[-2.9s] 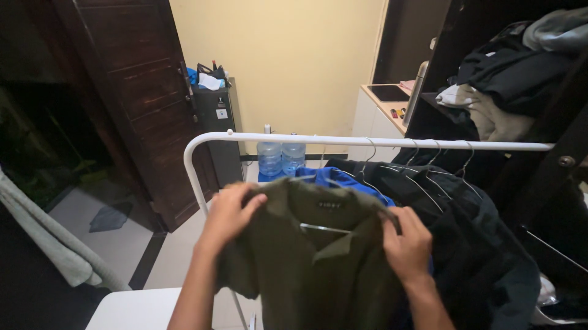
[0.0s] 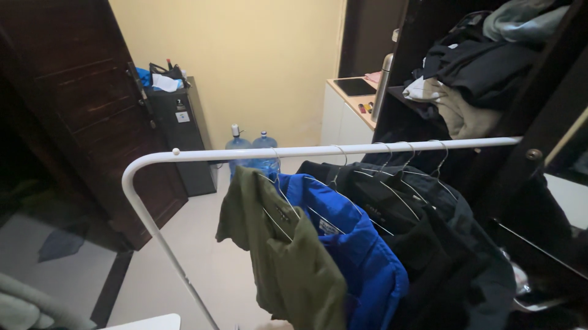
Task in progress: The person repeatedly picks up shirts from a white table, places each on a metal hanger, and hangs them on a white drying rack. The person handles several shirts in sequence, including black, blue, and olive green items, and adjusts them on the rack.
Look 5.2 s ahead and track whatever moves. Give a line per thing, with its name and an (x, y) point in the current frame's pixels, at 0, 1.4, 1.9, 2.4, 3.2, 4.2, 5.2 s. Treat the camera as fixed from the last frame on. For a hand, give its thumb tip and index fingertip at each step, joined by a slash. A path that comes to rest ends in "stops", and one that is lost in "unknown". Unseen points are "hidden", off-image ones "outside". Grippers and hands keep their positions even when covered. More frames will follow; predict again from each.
olive green polo shirt: (287, 257) (287, 257) (287, 257) (293, 264) (322, 305) (329, 328) (296, 320)
metal wire hanger: (277, 209) (277, 209) (277, 209) (284, 204) (305, 243) (325, 243) (302, 222)

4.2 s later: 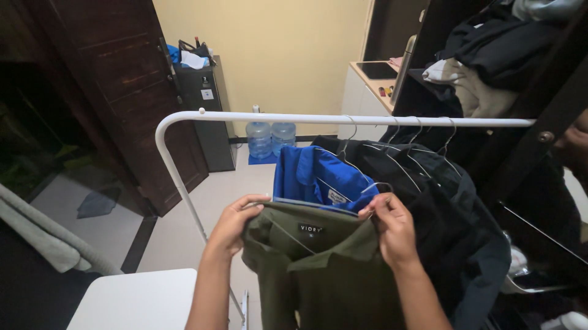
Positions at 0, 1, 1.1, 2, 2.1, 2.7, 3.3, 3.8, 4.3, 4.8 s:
olive green polo shirt: (322, 282) (295, 273) (292, 278) (247, 296) (242, 296) outside outside outside outside outside
metal wire hanger: (326, 211) (309, 190) (302, 189) (230, 190) (229, 192) hidden hidden hidden hidden hidden
left hand: (261, 209)/(266, 197) (295, 219)/(293, 209) (291, 228)/(290, 215) (247, 251)/(253, 247) (242, 245)/(247, 243) (164, 288)/(174, 288) outside outside outside outside
right hand: (380, 198)/(373, 205) (345, 230)/(326, 229) (340, 219)/(321, 221) (251, 218)/(243, 224) (259, 218)/(249, 222) (250, 309)/(234, 299) outside outside outside (196, 329)/(196, 310)

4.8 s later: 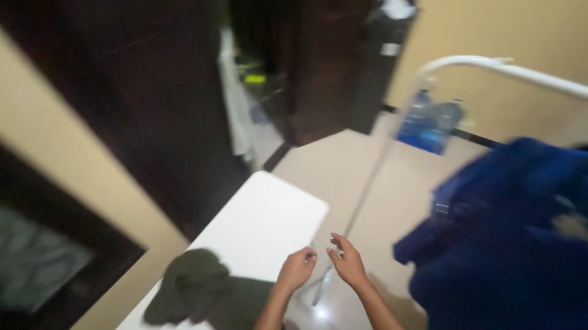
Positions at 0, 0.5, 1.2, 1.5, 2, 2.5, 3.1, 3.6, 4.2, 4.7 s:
blue collared shirt: (505, 243) (505, 243) (513, 248) (507, 253) (469, 287) (470, 297) (472, 290) (483, 300) (480, 296) (472, 310)
metal wire hanger: outside outside outside outside outside (573, 256) outside outside outside outside
left hand: (314, 258)/(316, 257) (528, 258)/(536, 236) outside outside (573, 242)/(556, 241) (515, 237)/(524, 232) (462, 196)/(469, 204) (496, 227)/(492, 235) (469, 217)/(476, 218) (528, 285)/(547, 281)
right hand: (329, 250)/(332, 235) outside outside outside outside outside outside outside outside outside

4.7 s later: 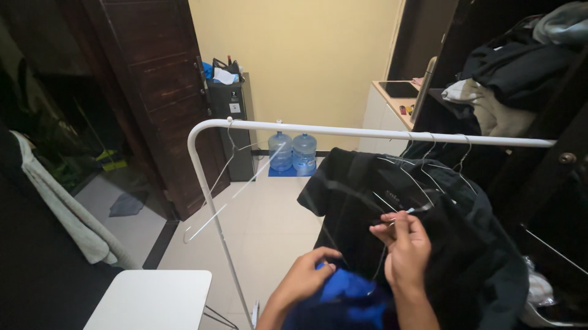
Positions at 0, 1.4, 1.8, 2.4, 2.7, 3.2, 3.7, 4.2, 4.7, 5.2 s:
blue collared shirt: (342, 303) (268, 275) (237, 273) (173, 305) outside outside outside outside hidden hidden
black polo shirt: (432, 243) (432, 243) (432, 243) (432, 243) (432, 243) (432, 243) (432, 243) (432, 243) (432, 243) (416, 259)
metal wire hanger: (367, 225) (261, 171) (244, 181) hidden hidden hidden hidden hidden (256, 191) (256, 191)
metal wire hanger: (401, 183) (401, 183) (401, 183) (401, 183) (401, 183) (401, 183) (401, 183) (401, 183) (401, 183) (411, 192)
left hand: (330, 267)/(341, 256) (276, 241)/(274, 229) (240, 240)/(249, 237) (130, 261)/(128, 245) outside outside outside outside (355, 256)/(353, 229) (405, 242)/(401, 213)
right hand: (403, 214)/(391, 220) (273, 200)/(275, 201) (260, 200)/(253, 216) (222, 317)/(206, 293) outside outside outside outside/(241, 319) (380, 250)/(377, 235) (448, 234)/(453, 225)

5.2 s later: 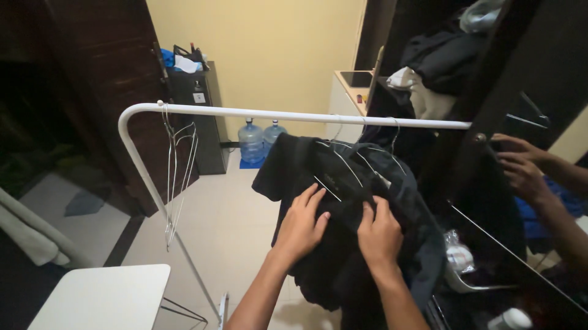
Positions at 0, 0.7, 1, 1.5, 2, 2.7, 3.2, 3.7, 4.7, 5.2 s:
black polo shirt: (335, 229) (317, 215) (290, 245) (247, 261) (247, 262) (264, 256) (265, 271) (234, 262) (197, 275) (151, 269)
metal wire hanger: (335, 170) (319, 164) (300, 199) (286, 213) (287, 214) (309, 209) (308, 210) (271, 189) (198, 168) (192, 175)
left hand: (326, 215)/(324, 189) (287, 185)/(272, 158) (264, 191)/(260, 191) (245, 204)/(245, 206) (215, 196)/(219, 211) (225, 213)/(235, 218) (277, 241)/(280, 228) (250, 194)/(257, 210) (216, 245)/(214, 243) (162, 227)/(165, 225)
right hand: (366, 206)/(371, 198) (368, 200)/(372, 194) (350, 215)/(350, 206) (308, 207)/(309, 206) (316, 207)/(315, 203) (346, 206)/(340, 208) (346, 202)/(340, 206) (288, 241)/(281, 232) (213, 197)/(217, 190) (228, 236)/(223, 225)

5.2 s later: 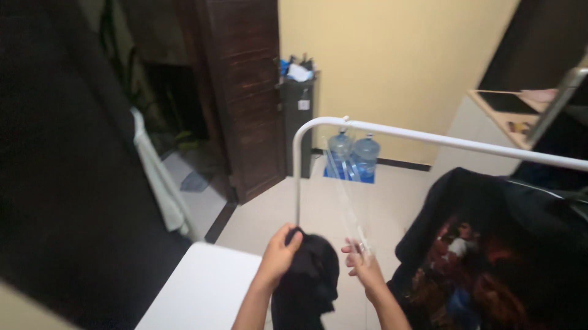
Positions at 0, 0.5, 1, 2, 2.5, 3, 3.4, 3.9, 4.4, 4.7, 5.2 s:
black polo shirt: (305, 280) (280, 317) outside outside outside outside hidden hidden hidden hidden hidden
black graphic T-shirt: (482, 261) (482, 261) (482, 261) (482, 261) (482, 261) (482, 261) (482, 261) outside (570, 295) (552, 316) (533, 315)
metal wire hanger: (542, 190) (542, 190) (542, 190) (542, 190) (542, 190) (542, 190) (542, 190) outside (507, 241) (505, 257) (530, 261)
left hand: (301, 234)/(302, 232) (224, 283)/(220, 276) outside outside outside outside/(348, 319) (508, 237)/(515, 212) (547, 222)/(548, 185) (461, 231)/(444, 234) (470, 248)/(462, 255) (420, 228)/(420, 243)
right hand: (352, 256)/(345, 242) (313, 291)/(304, 283) outside outside outside outside/(375, 326) (575, 257)/(587, 239) outside outside/(584, 259) (534, 265)/(528, 256) (561, 261)/(555, 268)

